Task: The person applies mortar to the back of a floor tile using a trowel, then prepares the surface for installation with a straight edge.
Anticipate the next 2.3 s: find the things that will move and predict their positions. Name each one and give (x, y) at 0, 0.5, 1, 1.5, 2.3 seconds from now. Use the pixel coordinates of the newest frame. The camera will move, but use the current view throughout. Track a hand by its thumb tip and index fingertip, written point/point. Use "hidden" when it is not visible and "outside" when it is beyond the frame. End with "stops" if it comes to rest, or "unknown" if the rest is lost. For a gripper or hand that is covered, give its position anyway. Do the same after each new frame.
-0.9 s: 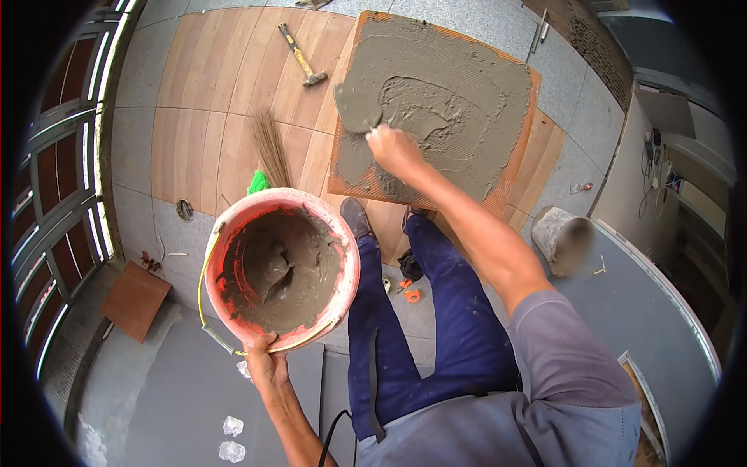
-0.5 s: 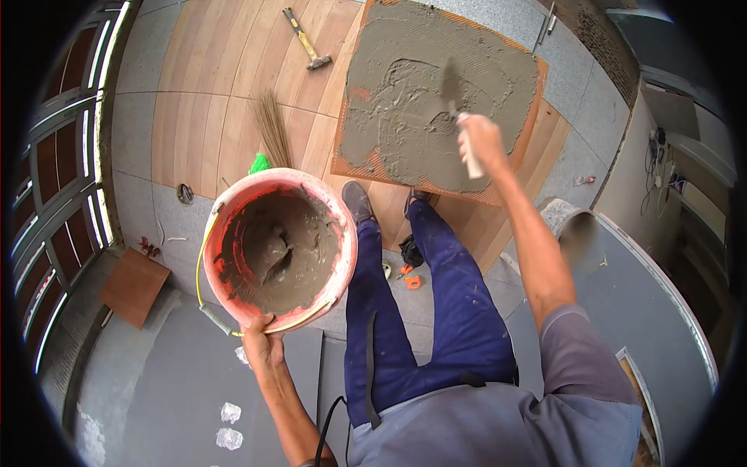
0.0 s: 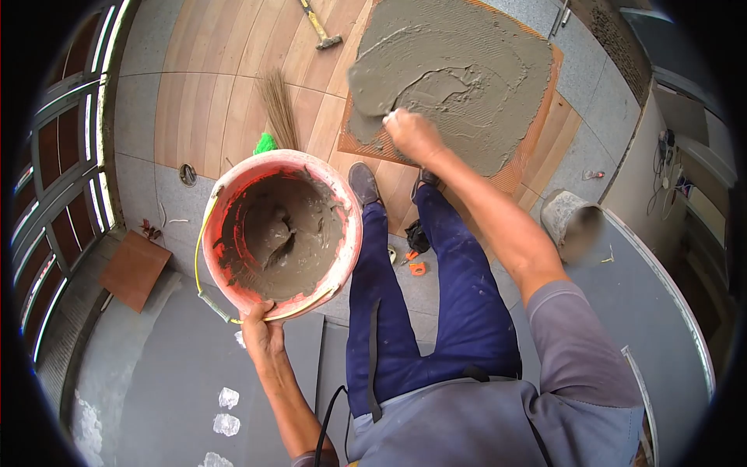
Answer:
trowel with pale handle: (378, 102) (458, 124) (385, 135) (420, 137) (385, 145)
right hand: (388, 123)/(396, 124) (466, 128)/(461, 133) (391, 159)/(398, 159) (428, 151)/(426, 152) (395, 175)/(399, 173)

